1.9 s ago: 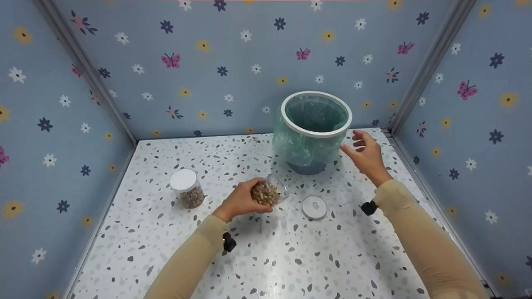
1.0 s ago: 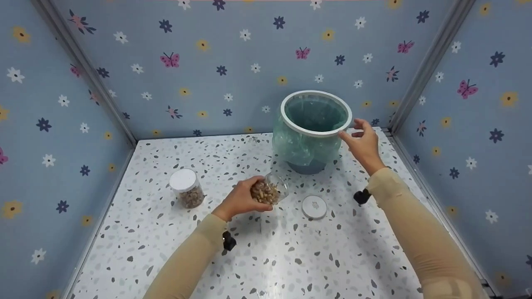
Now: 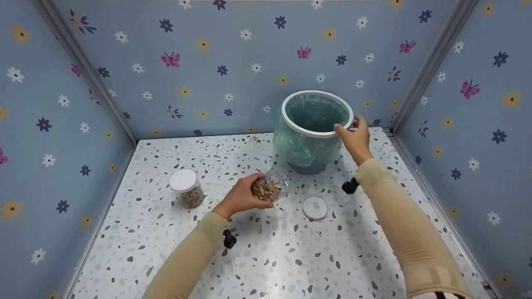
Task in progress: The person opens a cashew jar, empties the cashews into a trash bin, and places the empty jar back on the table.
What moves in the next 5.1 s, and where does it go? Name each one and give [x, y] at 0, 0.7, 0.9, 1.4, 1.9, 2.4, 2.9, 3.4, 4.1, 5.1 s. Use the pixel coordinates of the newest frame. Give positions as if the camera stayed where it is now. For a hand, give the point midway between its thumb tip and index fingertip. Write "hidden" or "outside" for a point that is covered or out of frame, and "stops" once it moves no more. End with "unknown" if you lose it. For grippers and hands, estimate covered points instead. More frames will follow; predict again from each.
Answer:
clear plastic cashew jar without lid: [270, 187] [273, 176] [275, 170] [276, 163] [275, 160] [278, 152] [277, 140] [276, 130] [276, 122] [283, 111]
left hand: [265, 186] [268, 175] [269, 171] [272, 163] [271, 160] [273, 151] [274, 139] [271, 130] [270, 122] [275, 109]

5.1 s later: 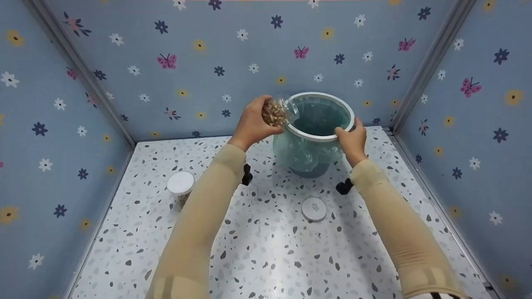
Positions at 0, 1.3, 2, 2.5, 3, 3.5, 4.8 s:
clear plastic cashew jar without lid: [280, 112] [288, 109] [292, 111] [294, 111] [294, 112] [296, 112] [298, 114]
left hand: [272, 110] [281, 105] [282, 104] [282, 103] [283, 103] [285, 103] [288, 102]

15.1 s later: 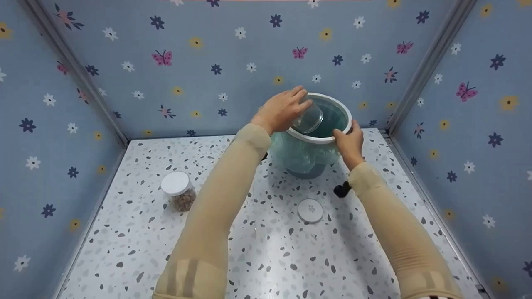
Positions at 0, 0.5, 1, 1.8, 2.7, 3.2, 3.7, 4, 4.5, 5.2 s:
clear plastic cashew jar without lid: [305, 117] [298, 112] [285, 108] [272, 110] [261, 116] [257, 126] [255, 140] [253, 147] [252, 157] [254, 168]
left hand: [297, 105] [287, 107] [275, 105] [264, 108] [251, 117] [249, 128] [247, 140] [245, 148] [244, 157] [247, 169]

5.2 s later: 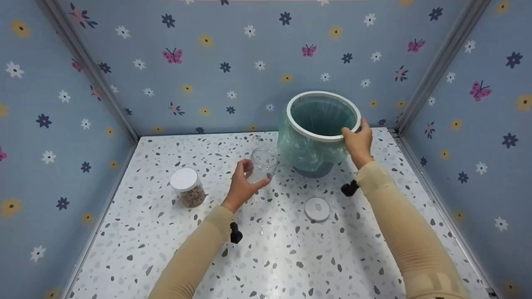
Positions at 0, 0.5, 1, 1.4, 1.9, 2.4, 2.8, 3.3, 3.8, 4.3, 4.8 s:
clear plastic cashew jar without lid: [262, 165] [266, 175] [270, 185] [271, 190] [271, 196] [270, 200] stops
left hand: [255, 166] [259, 173] [264, 184] [267, 189] [267, 194] [266, 198] [265, 199] [264, 199] [262, 198] [254, 198] [246, 197]

